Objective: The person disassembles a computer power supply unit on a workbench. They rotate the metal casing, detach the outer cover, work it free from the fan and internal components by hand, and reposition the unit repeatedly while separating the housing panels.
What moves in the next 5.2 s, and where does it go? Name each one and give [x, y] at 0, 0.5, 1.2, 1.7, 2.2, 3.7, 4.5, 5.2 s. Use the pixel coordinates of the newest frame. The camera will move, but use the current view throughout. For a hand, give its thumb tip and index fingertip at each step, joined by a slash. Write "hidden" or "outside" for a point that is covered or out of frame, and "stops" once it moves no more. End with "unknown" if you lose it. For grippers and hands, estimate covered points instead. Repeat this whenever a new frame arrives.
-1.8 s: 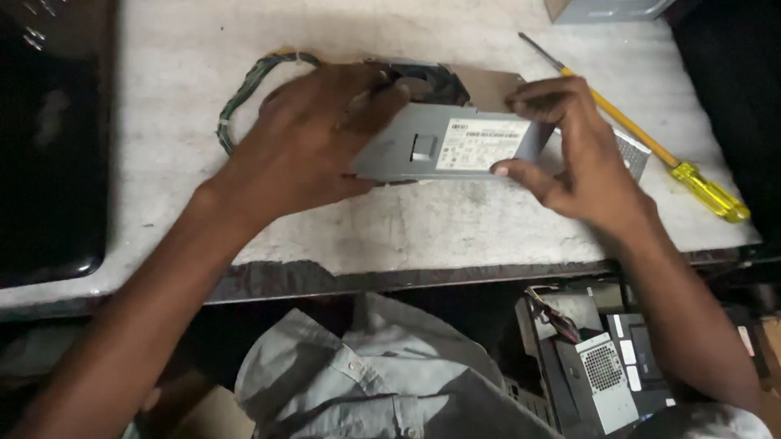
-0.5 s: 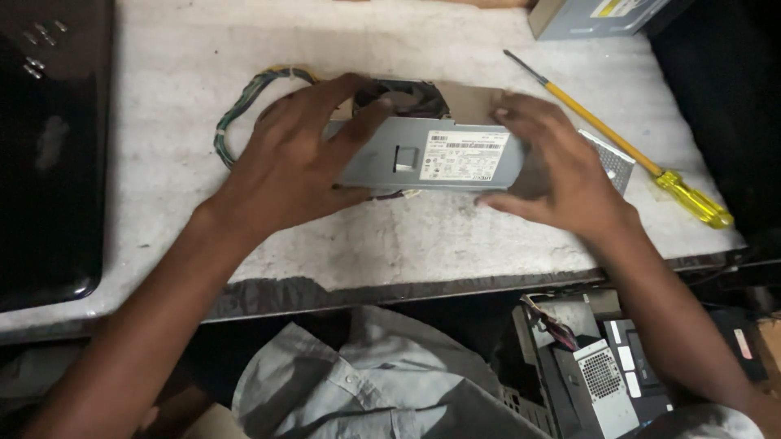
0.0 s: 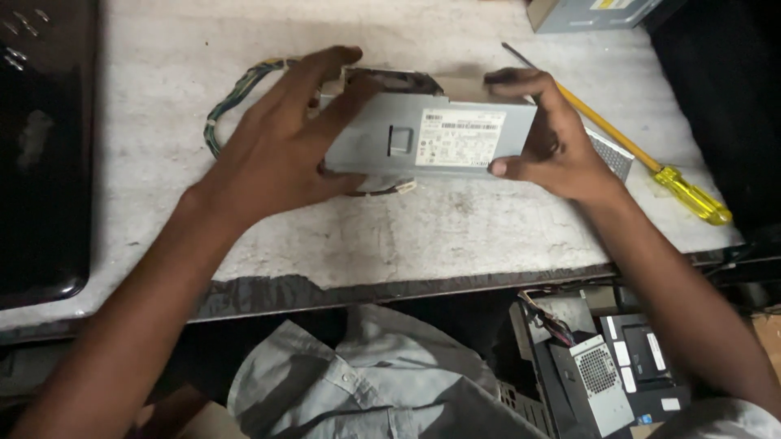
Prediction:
grey metal power supply unit with fan and cables: [425, 123] [420, 119] [421, 120] [420, 120] [420, 141] [423, 141] stops
left hand: [356, 179]/[373, 84] [475, 134]/[498, 83] [469, 162]/[488, 83] [475, 165]/[492, 87] [345, 192]/[324, 78] [343, 200]/[363, 101] [342, 196]/[369, 109] [346, 196]/[361, 107]
right hand: [485, 171]/[490, 92] [480, 169]/[488, 80] [483, 152]/[494, 79] [484, 156]/[486, 68] [477, 204]/[480, 113] [482, 207]/[488, 121] [478, 207]/[490, 119] [482, 202]/[498, 122]

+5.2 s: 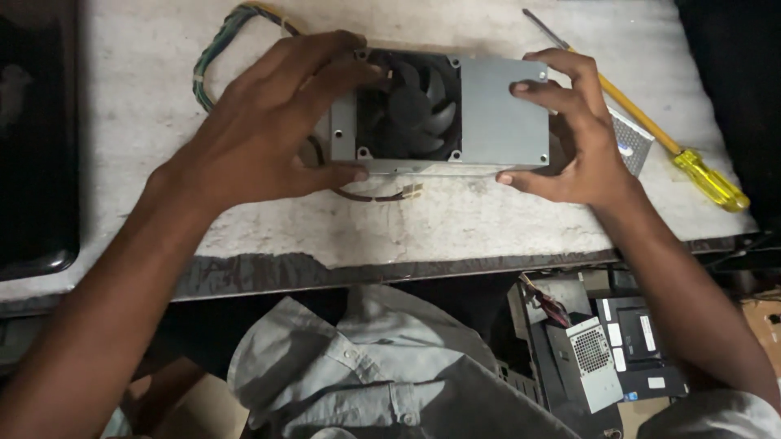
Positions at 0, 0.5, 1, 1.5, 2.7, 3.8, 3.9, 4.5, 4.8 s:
grey metal power supply unit with fan and cables: [439, 112] [443, 113] [443, 116] [443, 119] [445, 123] [450, 130] [447, 130] [456, 134] [452, 134]
left hand: [352, 170]/[372, 73] [358, 174]/[382, 78] [338, 169]/[358, 59] [338, 183]/[352, 54] [330, 183]/[351, 66] [360, 202]/[360, 66] [358, 201]/[360, 67] [352, 204]/[356, 63] [341, 197]/[355, 78]
right hand: [493, 180]/[517, 94] [498, 181]/[523, 94] [499, 182]/[523, 68] [502, 181]/[524, 63] [502, 187]/[543, 66] [409, 189]/[402, 131] [407, 189]/[396, 110] [414, 196]/[400, 120] [419, 192]/[405, 125]

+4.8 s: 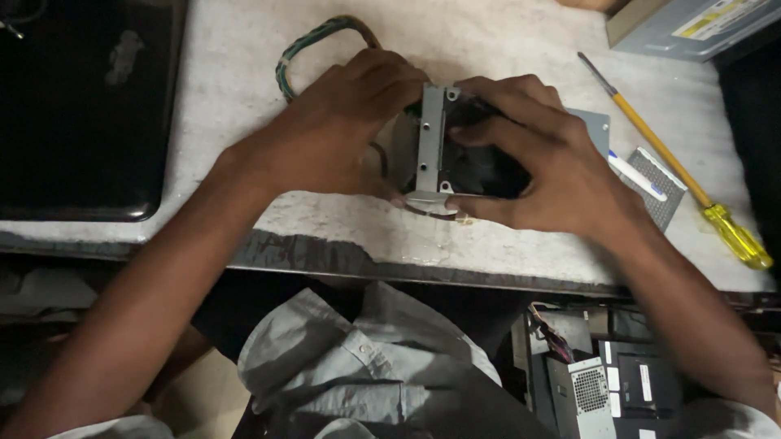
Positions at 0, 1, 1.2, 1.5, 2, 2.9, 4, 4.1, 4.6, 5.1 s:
grey metal power supply unit with fan and cables: [506, 155] [515, 142] [514, 153] [512, 157] [511, 158] [508, 152] stops
left hand: [387, 198]/[426, 90] [386, 191]/[421, 89] [389, 191]/[425, 82] [388, 192]/[426, 85] [389, 192]/[426, 82] [390, 187]/[435, 47] [469, 275]/[468, 223] [470, 269]/[464, 236] [447, 251]/[452, 211] [320, 211]/[342, 173]
right hand: [464, 204]/[464, 139] [490, 199]/[500, 130] [476, 212]/[475, 145] [471, 216]/[471, 149] [470, 214]/[474, 152] [478, 205]/[479, 143] [476, 199]/[476, 135] [477, 202]/[475, 134] [475, 199]/[475, 133] [466, 203]/[467, 138]

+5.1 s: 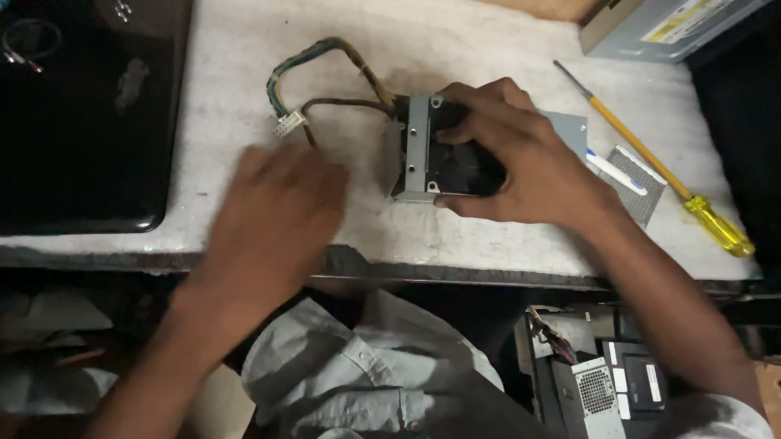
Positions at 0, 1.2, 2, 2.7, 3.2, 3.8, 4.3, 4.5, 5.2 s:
grey metal power supply unit with fan and cables: [488, 152] [492, 155] [492, 147] [491, 125] [503, 118] [500, 114] stops
left hand: [315, 218]/[335, 181] [382, 194]/[420, 91] [386, 197]/[418, 84] [393, 168]/[419, 60] [402, 147]/[410, 53] [405, 145]/[413, 49] [396, 146]/[406, 51] [393, 151]/[402, 64] [384, 152]/[425, 57]
right hand: [453, 204]/[450, 143] [452, 207]/[455, 148] [461, 198]/[456, 139] [450, 134]/[450, 76] [478, 138]/[507, 80] [464, 140]/[493, 73] [462, 141]/[488, 71] [472, 141]/[503, 87] [534, 145]/[583, 21]

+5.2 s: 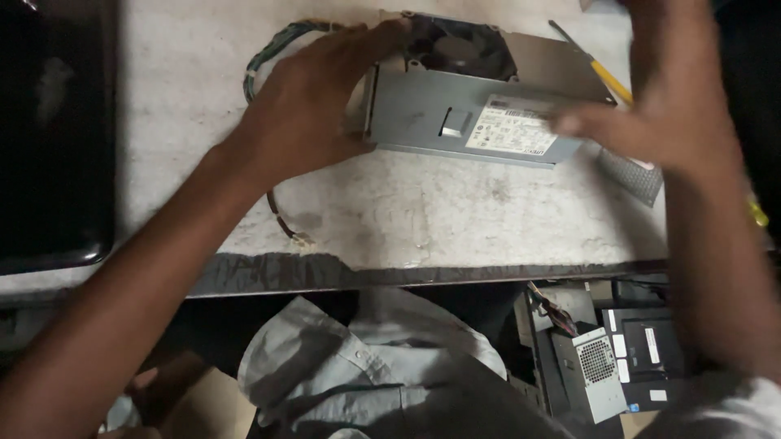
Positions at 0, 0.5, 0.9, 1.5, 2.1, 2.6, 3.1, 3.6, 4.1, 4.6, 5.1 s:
grey metal power supply unit with fan and cables: [486, 93] [482, 92] [473, 102] [470, 125] [472, 125] [470, 123] [474, 124] [471, 126] [472, 123] [467, 123] [465, 126]
left hand: [365, 140]/[401, 29] [364, 138]/[394, 22] [369, 142]/[392, 25] [356, 192]/[397, 76] [374, 174]/[404, 86] [369, 172]/[399, 86] [366, 173]/[406, 76] [370, 171]/[402, 66] [370, 171]/[401, 63] [372, 175]/[409, 77] [372, 174]/[414, 83]
right hand: [531, 126]/outside [541, 158]/[570, 55] [531, 171]/[552, 79] [516, 200]/[528, 106] [517, 202]/[554, 76] [515, 200]/[548, 80] [528, 209]/[585, 40] [490, 191]/[474, 75] [492, 191]/[476, 76] [485, 186]/[467, 83] [477, 188]/[462, 88]

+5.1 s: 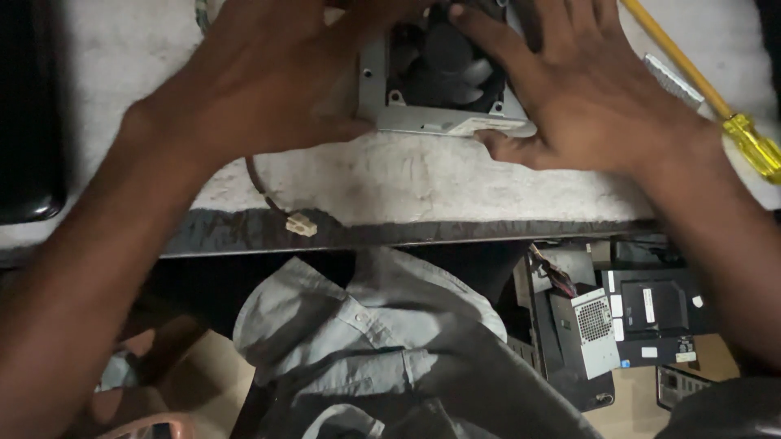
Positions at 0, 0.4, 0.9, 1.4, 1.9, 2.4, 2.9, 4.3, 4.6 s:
left hand: [365, 122]/[412, 5] [373, 113]/[420, 7] [444, 136]/outside [412, 112]/outside [413, 119]/outside [412, 121]/outside [411, 114]/outside unknown
right hand: [482, 138]/[468, 17] [479, 136]/[468, 4] [479, 146]/[462, 18] [497, 139]/[484, 17] [488, 143]/[482, 33] [484, 142]/[481, 34] [482, 141]/[478, 27] [473, 122]/outside [498, 135]/[554, 29]

